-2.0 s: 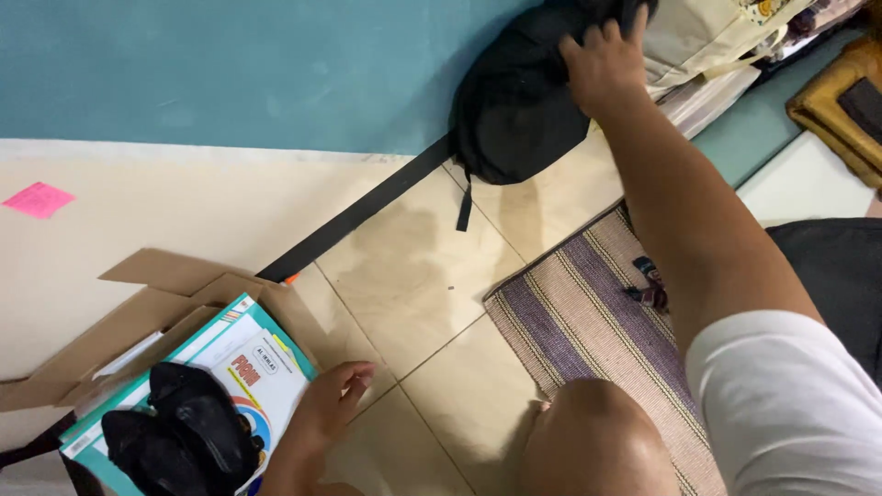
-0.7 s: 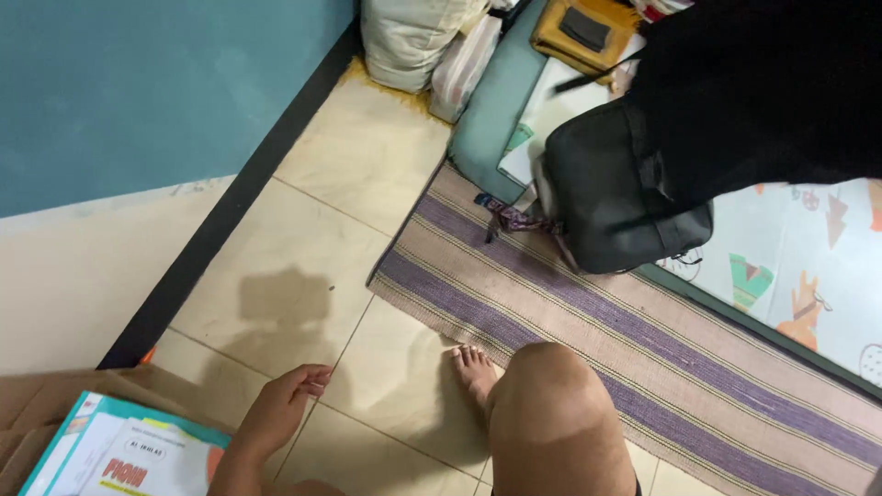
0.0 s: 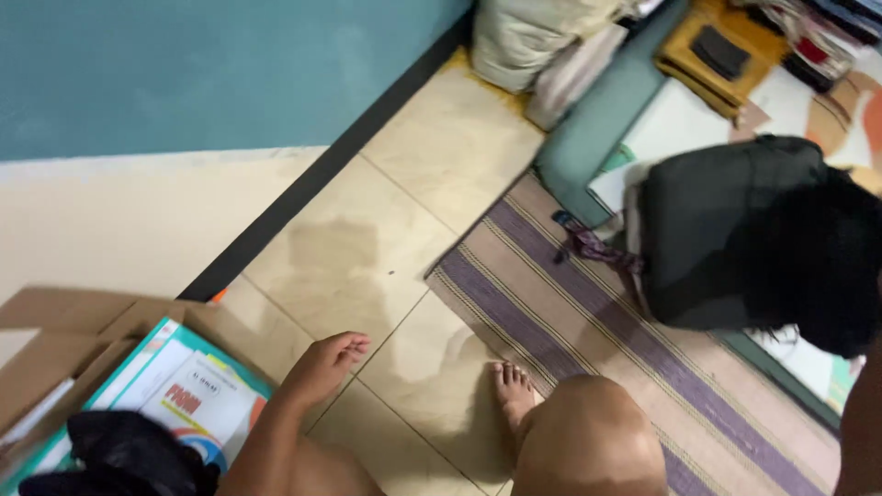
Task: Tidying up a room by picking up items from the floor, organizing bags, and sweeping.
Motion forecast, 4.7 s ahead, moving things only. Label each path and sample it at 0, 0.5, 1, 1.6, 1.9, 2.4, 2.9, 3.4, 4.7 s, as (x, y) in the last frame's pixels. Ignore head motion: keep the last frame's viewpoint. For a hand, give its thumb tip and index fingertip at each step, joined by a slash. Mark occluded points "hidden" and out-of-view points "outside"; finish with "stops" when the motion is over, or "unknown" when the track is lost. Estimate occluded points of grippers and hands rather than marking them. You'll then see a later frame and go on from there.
small black backpack: (744, 213) (674, 228) stops
red and black broom with gray handle: hidden outside outside outside outside outside outside outside (265, 114)
left hand: (353, 350)/(365, 341) (323, 357)/(321, 341) outside outside outside outside outside outside unknown

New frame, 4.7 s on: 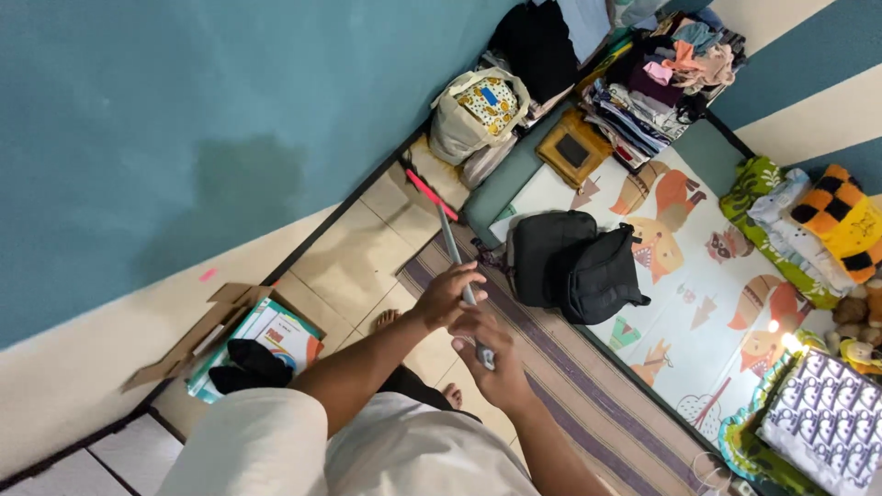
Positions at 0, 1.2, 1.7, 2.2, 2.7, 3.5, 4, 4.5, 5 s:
red and black broom with gray handle: (444, 220) (428, 161) (360, 234) (421, 152) (391, 190) (387, 220) (413, 169) (388, 213) (393, 179)
left hand: (485, 295)/(480, 277) (454, 229)/(444, 222) (412, 257)/(409, 251) (439, 216)/(435, 202) (418, 246)/(415, 232) (431, 256)/(424, 240) (442, 227)/(430, 226) (420, 241)/(419, 236) (431, 237)/(430, 223)
right hand: (455, 340)/(454, 333) (414, 232)/(405, 218) (411, 263)/(404, 252) (406, 222)/(400, 212) (382, 242)/(376, 228) (402, 231)/(409, 228) (380, 234)/(400, 234) (388, 220)/(395, 219) (365, 235)/(375, 230)

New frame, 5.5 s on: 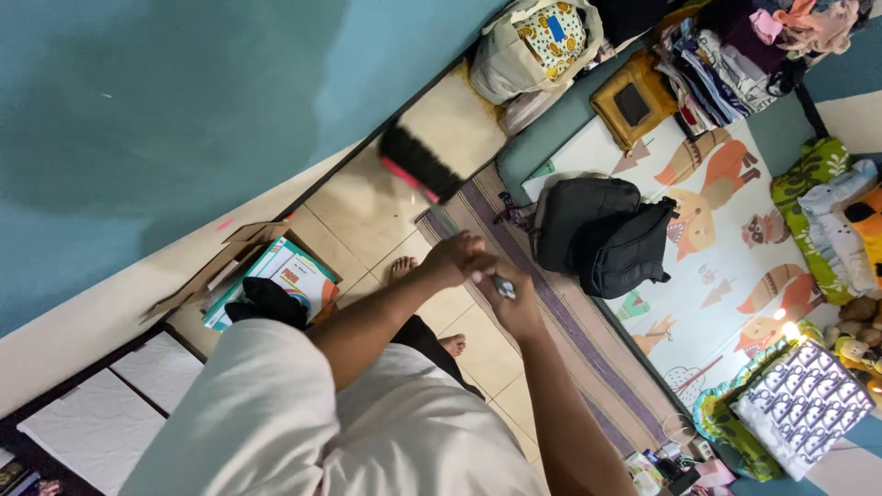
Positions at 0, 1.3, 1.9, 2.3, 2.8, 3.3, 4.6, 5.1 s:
red and black broom with gray handle: (429, 205) (392, 236) (407, 301) (456, 288) (445, 319) (447, 347) (477, 280) (444, 328)
left hand: (487, 264)/(475, 260) (480, 304)/(479, 292) (473, 308)/(467, 305) (552, 316)/(538, 297) (507, 311)/(496, 310) (545, 350)/(536, 336) (564, 305)/(549, 292) (515, 316)/(500, 313)
right hand: (472, 276)/(476, 277) (473, 351)/(482, 343) (492, 366)/(491, 364) (564, 393)/(571, 388) (520, 359)/(525, 354) (566, 421)/(572, 415) (565, 373)/(573, 366) (518, 338)/(520, 334)

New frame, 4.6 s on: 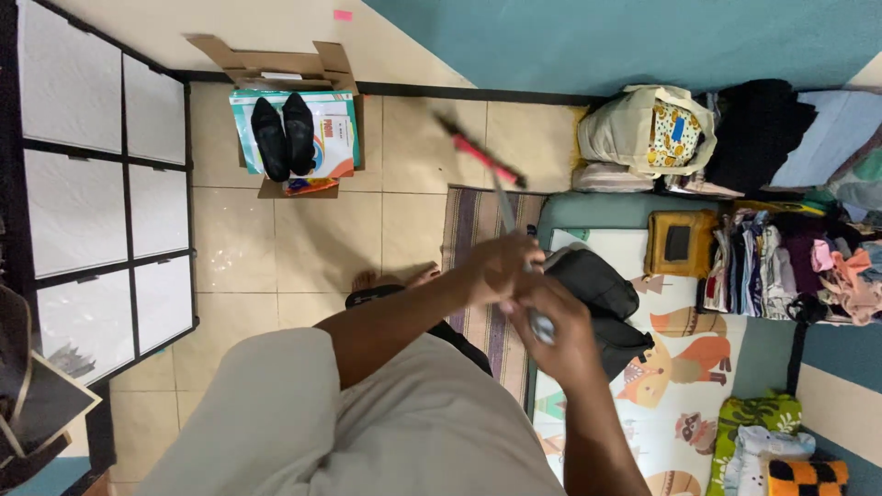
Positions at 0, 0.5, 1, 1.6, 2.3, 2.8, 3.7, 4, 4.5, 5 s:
red and black broom with gray handle: (496, 183) (423, 225) (498, 197) (585, 158) (619, 97) (613, 105) (614, 124) (607, 132) (612, 129) (652, 118)
left hand: (541, 283)/(537, 265) (484, 277)/(473, 266) (539, 289)/(550, 272) (544, 261)/(564, 247) (556, 229)/(582, 217) (577, 206)/(589, 191) (602, 228)/(616, 215) (593, 234)/(609, 223) (590, 231)/(607, 221) (629, 230)/(648, 219)
right hand: (507, 306)/(521, 303) (479, 276)/(483, 276) (538, 305)/(550, 304) (558, 245)/(569, 250) (583, 181)/(604, 186) (594, 179)/(603, 174) (637, 222)/(648, 222) (638, 223)/(648, 223) (634, 223)/(645, 222) (666, 225)/(680, 226)

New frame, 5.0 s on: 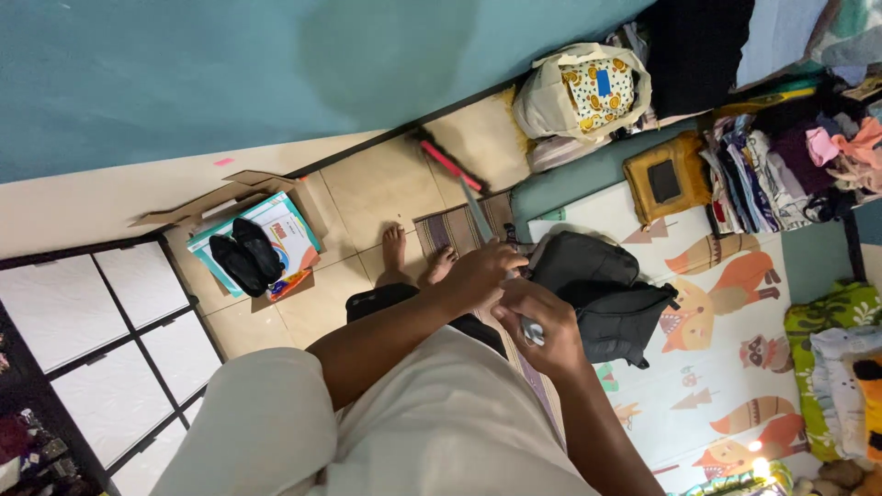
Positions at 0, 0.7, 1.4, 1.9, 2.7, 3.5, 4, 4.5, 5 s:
red and black broom with gray handle: (467, 192) (385, 264) (449, 204) (445, 213) (339, 280) (367, 283) (329, 318) (350, 297) (288, 348)
left hand: (509, 280)/(521, 263) (461, 316)/(475, 304) (482, 281)/(490, 262) (479, 297)/(485, 278) (456, 337)/(475, 313) (452, 312)/(454, 302) (441, 377)/(460, 353) (411, 344)/(419, 314) (433, 358)/(446, 352)
right hand: (493, 310)/(505, 307) (459, 341)/(464, 334) (446, 313)/(457, 307) (444, 320)/(456, 316) (439, 358)/(452, 356) (419, 328)/(431, 332) (393, 433)/(410, 433) (366, 363)/(375, 360) (400, 390)/(407, 391)

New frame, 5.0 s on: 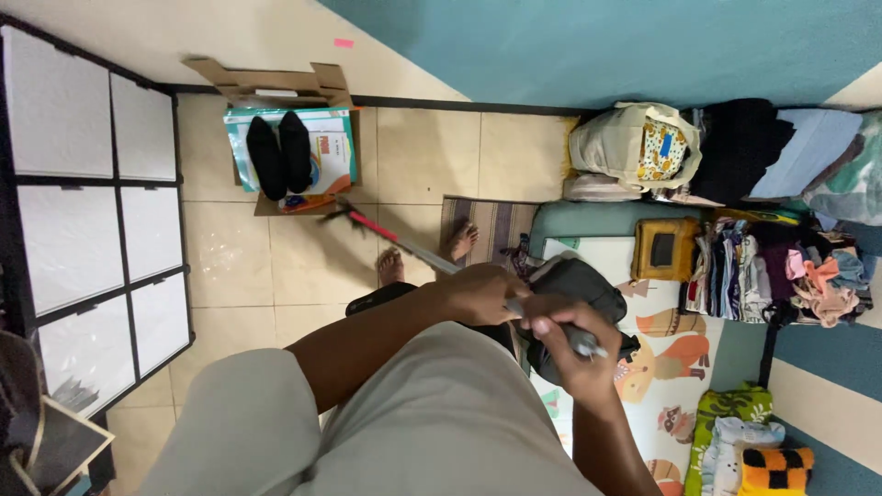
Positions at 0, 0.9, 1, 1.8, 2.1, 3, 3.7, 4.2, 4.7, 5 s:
red and black broom with gray handle: (402, 245) (557, 193) (556, 193) (559, 183) (559, 182) (558, 180) (455, 227) (570, 165) (523, 200) (526, 194)
left hand: (525, 311)/(534, 312) (559, 275)/(566, 266) (560, 273)/(563, 264) (561, 268)/(565, 258) (563, 270)/(568, 258) (559, 271)/(566, 254) (562, 277)/(565, 266) (576, 263)/(587, 252) (562, 275)/(565, 269) (566, 276)/(582, 266)
right hand: (539, 320)/(544, 325) (557, 275)/(562, 269) (562, 272)/(568, 265) (560, 266)/(565, 260) (557, 269)/(566, 264) (563, 265)/(573, 257) (609, 257)/(606, 259) (555, 280)/(575, 277) (571, 277)/(581, 273) (587, 284)/(591, 282)

